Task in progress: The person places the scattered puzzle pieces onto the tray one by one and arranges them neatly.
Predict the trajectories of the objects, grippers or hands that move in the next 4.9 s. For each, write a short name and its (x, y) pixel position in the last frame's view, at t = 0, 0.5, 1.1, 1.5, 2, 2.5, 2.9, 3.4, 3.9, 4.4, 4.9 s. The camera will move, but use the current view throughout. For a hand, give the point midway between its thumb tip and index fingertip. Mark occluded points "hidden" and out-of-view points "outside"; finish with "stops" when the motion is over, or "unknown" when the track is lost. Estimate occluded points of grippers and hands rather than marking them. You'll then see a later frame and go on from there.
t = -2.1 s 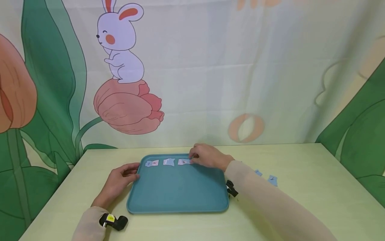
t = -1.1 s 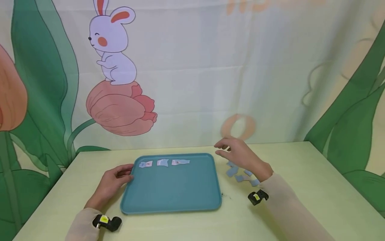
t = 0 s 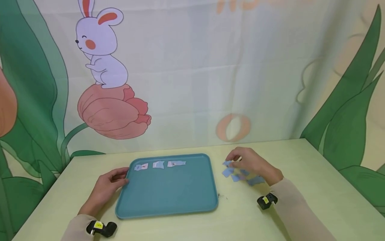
oblong light blue puzzle piece: (228, 172) (228, 172) (226, 172) (226, 172) (226, 171) (225, 164) (220, 159) (208, 154) (201, 155) (197, 160) (196, 162)
right hand: (225, 160) (227, 165) (227, 167) (226, 167) (227, 167) (226, 162) (220, 158) (209, 152) (202, 153) (198, 158) (198, 159)

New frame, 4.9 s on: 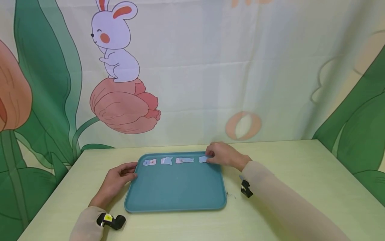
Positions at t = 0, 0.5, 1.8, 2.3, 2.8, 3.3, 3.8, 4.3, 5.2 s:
right hand: (206, 156) (205, 157) (223, 153) (234, 158) (243, 165) (243, 170) (244, 174) (244, 172) (240, 168)

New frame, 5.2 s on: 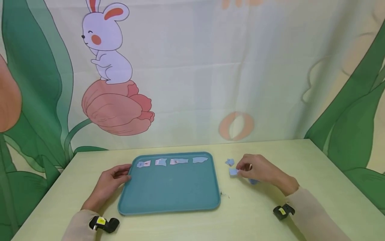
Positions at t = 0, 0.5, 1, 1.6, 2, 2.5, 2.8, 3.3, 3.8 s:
squarish blue and pink puzzle piece: (234, 172) (223, 165) (208, 157) (186, 156) (173, 156) (159, 159) (152, 162) (146, 168) (142, 171)
right hand: (234, 168) (223, 162) (210, 156) (189, 154) (177, 154) (164, 157) (159, 161) (153, 164) (148, 166)

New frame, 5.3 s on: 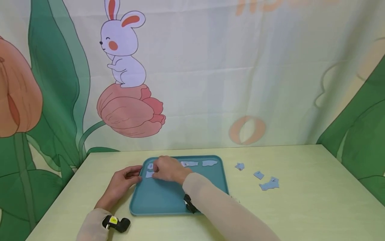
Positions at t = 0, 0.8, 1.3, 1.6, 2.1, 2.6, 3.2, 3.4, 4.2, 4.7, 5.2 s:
right hand: (157, 169) (177, 165) (195, 162) (207, 158) (229, 155) (239, 155) (237, 161) (237, 163) stops

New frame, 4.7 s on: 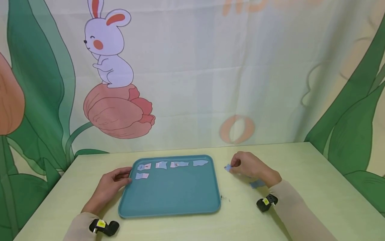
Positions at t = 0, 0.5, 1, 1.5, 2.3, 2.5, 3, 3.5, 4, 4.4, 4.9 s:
small star-shaped blue puzzle piece: (228, 167) (227, 167) (228, 166) (222, 162) (201, 158) (194, 159) (180, 162) (170, 165) (163, 170) (160, 172) (159, 175)
right hand: (228, 165) (228, 165) (226, 163) (221, 160) (201, 157) (195, 157) (182, 160) (172, 163) (165, 167) (162, 169) (161, 171)

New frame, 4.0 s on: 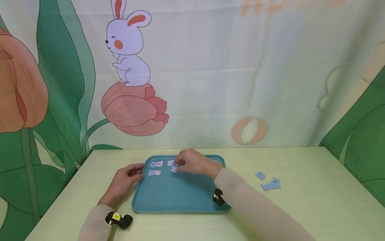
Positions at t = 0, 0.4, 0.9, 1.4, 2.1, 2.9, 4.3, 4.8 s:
right hand: (177, 165) (174, 167) (172, 169) (172, 168) (173, 168) (203, 159) (256, 166) (264, 177)

